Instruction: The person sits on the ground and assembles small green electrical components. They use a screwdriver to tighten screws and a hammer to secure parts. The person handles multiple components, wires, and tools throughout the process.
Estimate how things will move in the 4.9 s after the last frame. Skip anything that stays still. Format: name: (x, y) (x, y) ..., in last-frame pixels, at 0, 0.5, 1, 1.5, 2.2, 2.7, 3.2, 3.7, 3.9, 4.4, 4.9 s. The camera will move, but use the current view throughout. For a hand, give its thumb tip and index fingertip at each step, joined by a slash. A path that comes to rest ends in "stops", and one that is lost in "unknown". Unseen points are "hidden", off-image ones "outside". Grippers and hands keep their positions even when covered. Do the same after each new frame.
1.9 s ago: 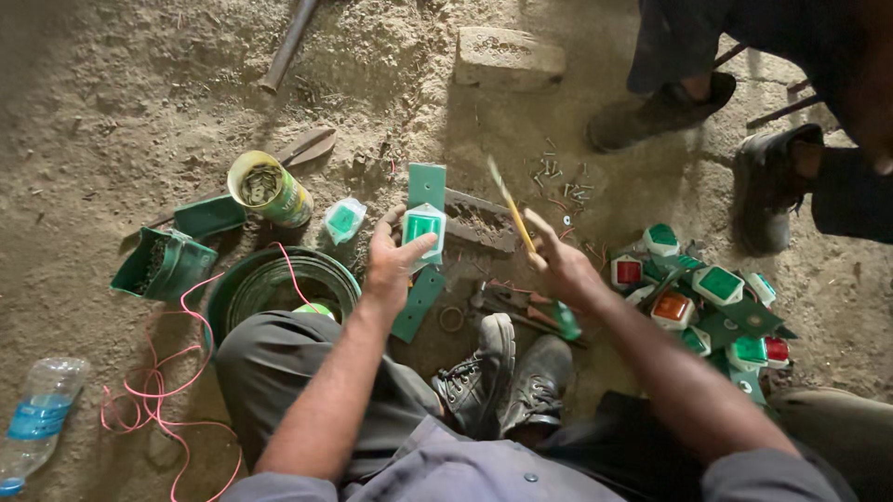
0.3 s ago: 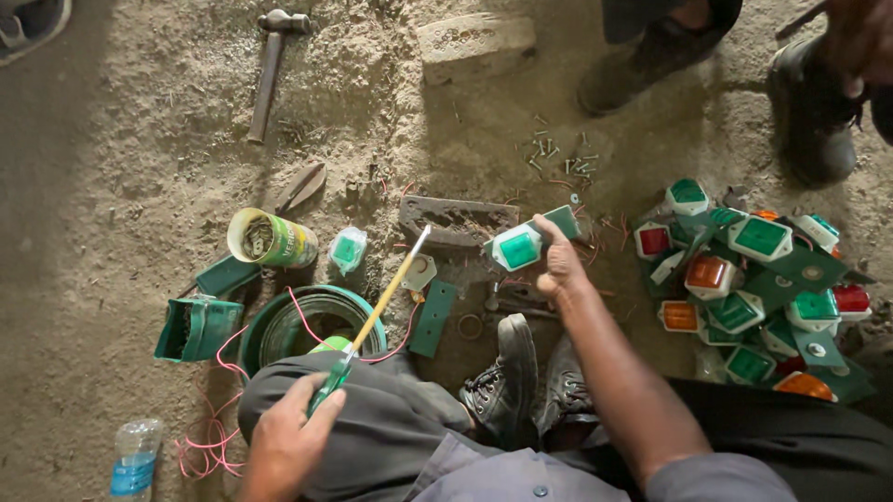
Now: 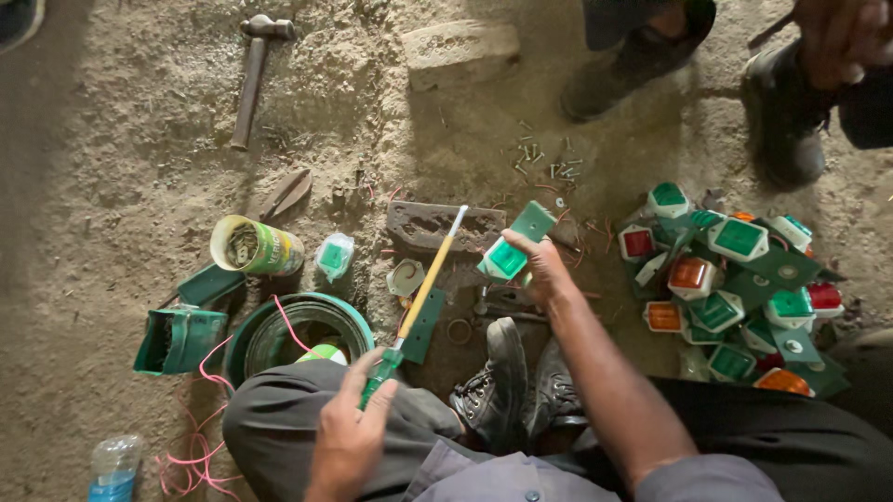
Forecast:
long screwdriver with yellow shaft and green handle: (409, 322) (430, 333) (423, 330) (426, 329) (422, 332) (415, 333) (410, 336) (409, 327) (408, 327) (418, 317) (408, 317)
green and white lamp on a green bracket: (515, 247) (495, 228) (485, 225) (489, 228) stops
left hand: (389, 383)/(379, 354) (407, 384)/(399, 358) (402, 376)/(396, 355) (404, 373)/(399, 354) (404, 379)/(397, 353) (401, 390)/(393, 354) (397, 390)/(392, 351) (381, 384)/(390, 344) (387, 382)/(387, 343) (391, 350)/(397, 345) (389, 350)/(389, 331)
right hand: (509, 235)/(507, 235) (489, 250)/(500, 193) (477, 257)/(485, 212) (477, 253)/(483, 231) (476, 257)/(482, 240) stops

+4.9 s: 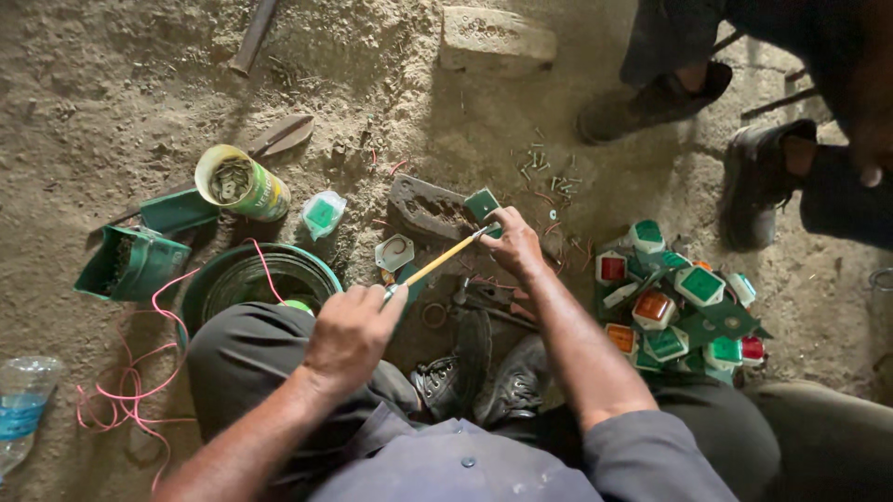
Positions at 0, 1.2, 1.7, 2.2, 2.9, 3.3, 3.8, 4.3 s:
long screwdriver with yellow shaft and green handle: (413, 279) (414, 259) (404, 271) (402, 291) (400, 291) (413, 294) (404, 284) (418, 281)
left hand: (387, 307)/(392, 289) (386, 291)/(389, 270) (381, 292)/(378, 279) (379, 325)/(376, 306) (380, 316)/(376, 301) (392, 317)/(388, 304) (385, 319)/(386, 297) (402, 308)/(398, 295)
right hand: (477, 237)/(487, 224) (490, 231)/(503, 214) (478, 226)/(490, 202) (478, 240)/(495, 211) (483, 241)/(505, 220) (486, 241)/(507, 223) (488, 240)/(511, 222) (494, 242)/(518, 221)

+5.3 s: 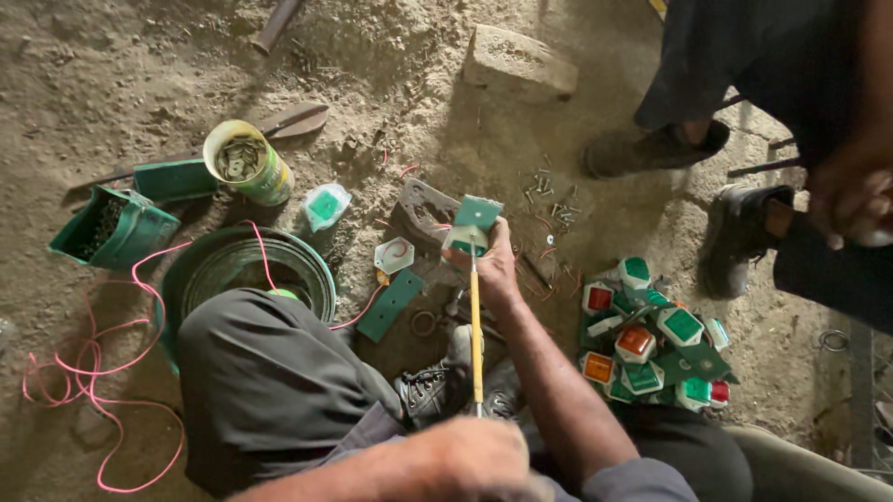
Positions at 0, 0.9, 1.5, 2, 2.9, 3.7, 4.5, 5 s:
long screwdriver with yellow shaft and green handle: (477, 365) (479, 352) (465, 303) (449, 317) (453, 301) (441, 317) stops
green and white lamp on a green bracket: (472, 230) (461, 209) (396, 241) (376, 234) (368, 227) stops
left hand: (510, 482)/(515, 470) (469, 206)/(473, 193) (409, 223)/(400, 210) (398, 222)/(377, 229) (390, 216)/(366, 225) (386, 216)/(359, 226) (392, 217)/(366, 222) (391, 211)/(365, 222)
right hand: (445, 253)/(472, 220) (477, 301)/(480, 279) (501, 353)/(502, 335) (477, 340)/(481, 338) (477, 325)/(480, 324) (463, 334)/(467, 341) stops

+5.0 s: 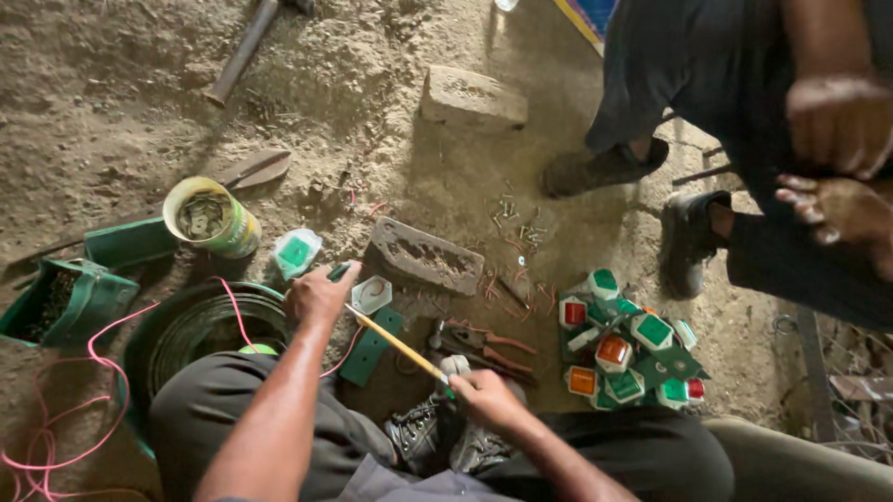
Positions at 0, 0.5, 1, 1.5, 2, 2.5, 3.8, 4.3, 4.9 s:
long screwdriver with yellow shaft and green handle: (426, 364) (416, 367) (415, 368) (414, 375) (419, 379) (417, 379) (411, 377) (414, 372) (418, 369)
green and white lamp on a green bracket: (335, 284) (322, 285) (320, 286) (319, 288) (324, 289) (325, 293) (321, 294) (318, 290) (321, 298)
left hand: (361, 266)/(335, 278) (351, 264)/(324, 277) (352, 266)/(325, 277) (349, 267)/(322, 274) (348, 269)/(323, 277) (349, 269)/(327, 285) (349, 273)/(326, 283) (349, 269)/(324, 280) (345, 266)/(318, 272)
right hand: (449, 379)/(459, 394) (447, 388)/(447, 396) (446, 388)/(452, 391) (440, 387)/(443, 390) (437, 388)/(429, 414) (439, 391)/(428, 413) (431, 392)/(432, 382) (436, 387)/(432, 383) (439, 382)/(428, 389)

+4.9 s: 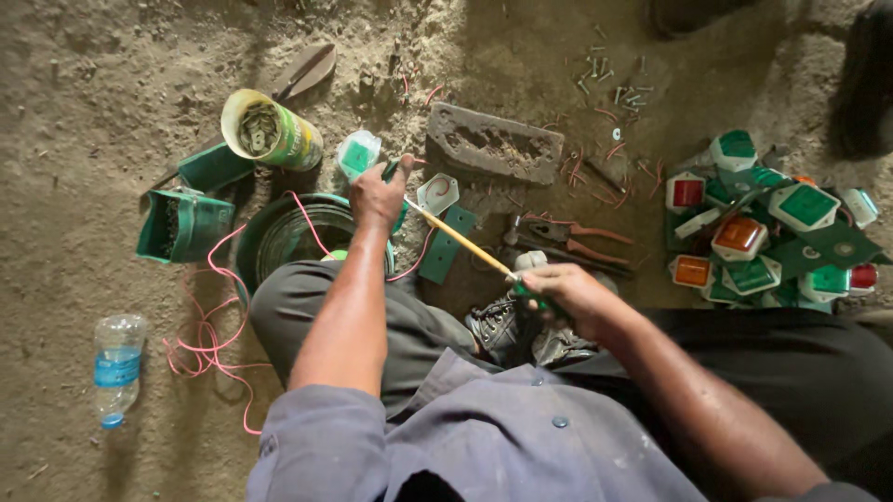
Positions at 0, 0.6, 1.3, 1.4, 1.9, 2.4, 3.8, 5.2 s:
long screwdriver with yellow shaft and green handle: (497, 265) (496, 261) (536, 224) (521, 203) (536, 169) (468, 199) (516, 251) (525, 253)
green and white lamp on a green bracket: (392, 194) (387, 189) (413, 173) (429, 180) (477, 235) (452, 236) (414, 166) (417, 175)
left hand: (409, 156)/(385, 166) (398, 149)/(389, 169) (372, 150)/(383, 155) (382, 170)/(399, 167) (473, 276)/(450, 215) (440, 219)/(470, 211) (437, 174)/(415, 126) (433, 182)/(429, 167)
right hand: (520, 278)/(508, 285) (524, 275)/(507, 273) (512, 257)/(516, 251) (500, 232)/(501, 221) (508, 219)/(511, 203) (472, 251)/(466, 231) (541, 299)/(546, 267) (550, 277)/(556, 277)

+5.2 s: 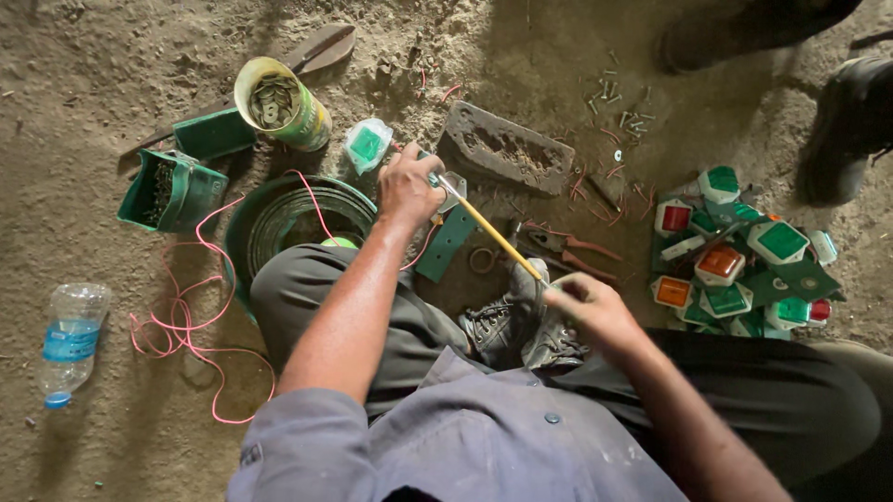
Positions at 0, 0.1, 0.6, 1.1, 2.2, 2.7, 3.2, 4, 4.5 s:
left hand: (442, 187)/(440, 171) (438, 188)/(437, 159) (436, 191)/(419, 149) (436, 193)/(423, 161) (428, 193)/(421, 163) (427, 191)/(417, 156) (426, 189)/(417, 157) (429, 186)/(416, 148) (425, 196)/(420, 170)
right hand: (549, 289)/(553, 291) (552, 295)/(566, 285) (558, 292)/(568, 291) (554, 285)/(553, 299) (544, 296)/(545, 296) (544, 289)/(552, 285) (548, 283)/(554, 279) (542, 290)/(534, 299) (538, 290)/(529, 307)

